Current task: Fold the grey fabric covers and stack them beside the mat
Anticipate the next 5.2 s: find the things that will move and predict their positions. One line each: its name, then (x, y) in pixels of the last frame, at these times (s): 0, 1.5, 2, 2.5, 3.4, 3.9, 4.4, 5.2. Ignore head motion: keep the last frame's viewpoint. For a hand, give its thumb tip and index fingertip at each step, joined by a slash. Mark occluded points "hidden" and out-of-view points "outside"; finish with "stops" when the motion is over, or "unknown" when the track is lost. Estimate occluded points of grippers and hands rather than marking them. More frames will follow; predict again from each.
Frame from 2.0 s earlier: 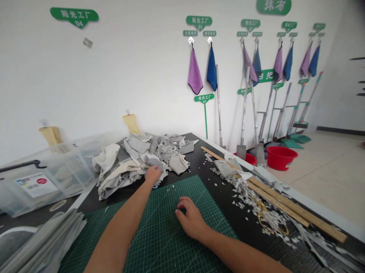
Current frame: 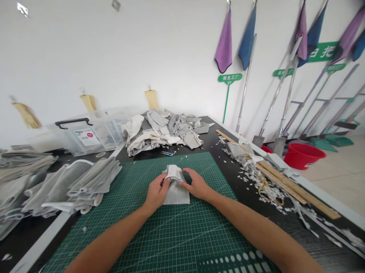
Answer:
grey fabric cover: (176, 187) (163, 173) (146, 166) (155, 183) (143, 202) (144, 203) (154, 172) (154, 163)
left hand: (169, 179)/(172, 177) (117, 154)/(124, 158) (64, 144)/(75, 150) unknown
right hand: (182, 183)/(182, 172) (201, 153)/(196, 148) (221, 147)/(215, 150) (212, 167)/(210, 169) (170, 178)/(175, 171) (172, 175)/(174, 175) (194, 133)/(194, 129) (216, 116)/(213, 118)

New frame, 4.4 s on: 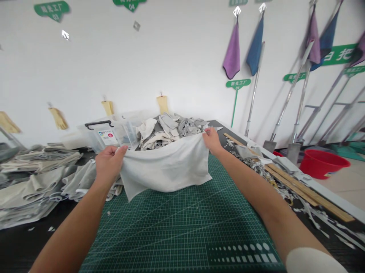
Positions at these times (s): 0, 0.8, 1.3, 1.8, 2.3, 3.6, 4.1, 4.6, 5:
grey fabric cover: (167, 168) (170, 158) (171, 160) (173, 163) (177, 173) (176, 169) (176, 172) (181, 182) (181, 184)
right hand: (204, 134)/(204, 131) (224, 119)/(221, 121) (220, 121)/(217, 127) (220, 123)/(219, 129) (216, 132)/(219, 141) (214, 137)/(219, 144) (204, 138)/(208, 146) (179, 141)/(181, 150) (179, 148)/(179, 154)

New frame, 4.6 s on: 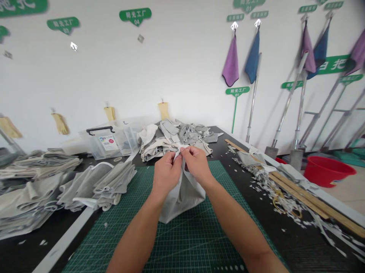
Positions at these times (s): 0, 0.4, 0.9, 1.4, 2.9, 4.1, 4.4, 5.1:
grey fabric cover: (184, 193) (183, 194) (184, 195) (186, 195) (201, 183) (203, 218) (202, 223) (209, 198)
left hand: (180, 156)/(181, 161) (177, 158)/(180, 159) (176, 159)/(178, 153) (180, 162)/(182, 154) (195, 187)/(189, 182) (194, 185)/(202, 184) (190, 188)/(195, 187) (189, 220)/(186, 217)
right hand: (181, 149)/(183, 158) (181, 155)/(181, 162) (181, 156)/(182, 167) (186, 150)/(185, 165) (201, 143)/(200, 151) (200, 167)/(200, 172) (198, 169)/(199, 175) (218, 152)/(217, 156)

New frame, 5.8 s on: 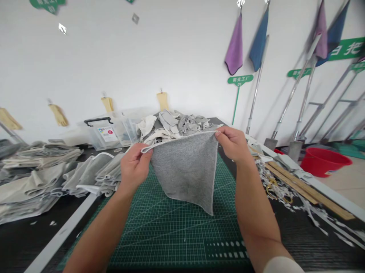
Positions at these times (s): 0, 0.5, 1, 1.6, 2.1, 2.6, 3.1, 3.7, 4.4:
grey fabric cover: (186, 167) (182, 172) (172, 158) (174, 168) (175, 159) (187, 191) (183, 170) (188, 173) (184, 169)
left hand: (150, 150)/(152, 152) (142, 140)/(146, 143) (130, 140)/(135, 145) (144, 137)/(147, 144) (153, 137)/(153, 144) (162, 145)/(162, 149) (167, 152)/(165, 158) (171, 160)/(171, 151) (155, 161)/(152, 153)
right hand: (217, 133)/(214, 137) (214, 127)/(210, 132) (214, 126)/(208, 128) (205, 127)/(205, 133) (203, 128)/(202, 134) (201, 135)/(200, 140) (200, 145)/(199, 149) (197, 142)/(196, 147) (195, 138)/(195, 143)

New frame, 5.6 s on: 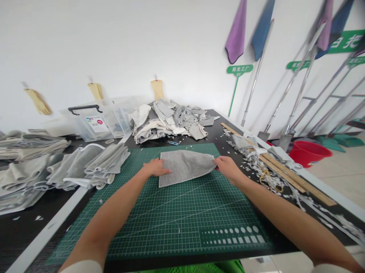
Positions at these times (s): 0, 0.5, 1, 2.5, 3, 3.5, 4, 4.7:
grey fabric cover: (185, 166) (182, 173) (183, 173) (180, 175) (187, 174) (196, 176) (197, 175) (199, 173)
right hand: (214, 160)/(216, 165) (213, 172)/(214, 175) (213, 174)/(214, 177) (214, 177)/(216, 182) (214, 180)/(215, 186) (214, 182)/(215, 186) (213, 179)/(218, 184) (212, 176)/(212, 181)

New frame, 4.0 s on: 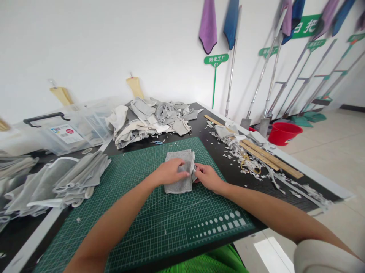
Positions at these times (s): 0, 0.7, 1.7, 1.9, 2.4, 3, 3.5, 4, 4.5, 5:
left hand: (188, 174)/(186, 163) (181, 173)/(184, 171) (166, 168)/(159, 158) (158, 162)/(159, 161) (186, 164)/(187, 159) (205, 197)/(194, 164) (197, 183)/(189, 158) (176, 157)/(175, 151) (175, 158)/(176, 158) (176, 157)/(176, 157)
right hand: (196, 174)/(200, 177) (194, 171)/(194, 175) (194, 172)/(199, 176) (194, 172)/(198, 176) (195, 171)/(197, 175) (194, 166)/(196, 173) (193, 173)/(196, 168) (196, 168)/(198, 170) stops

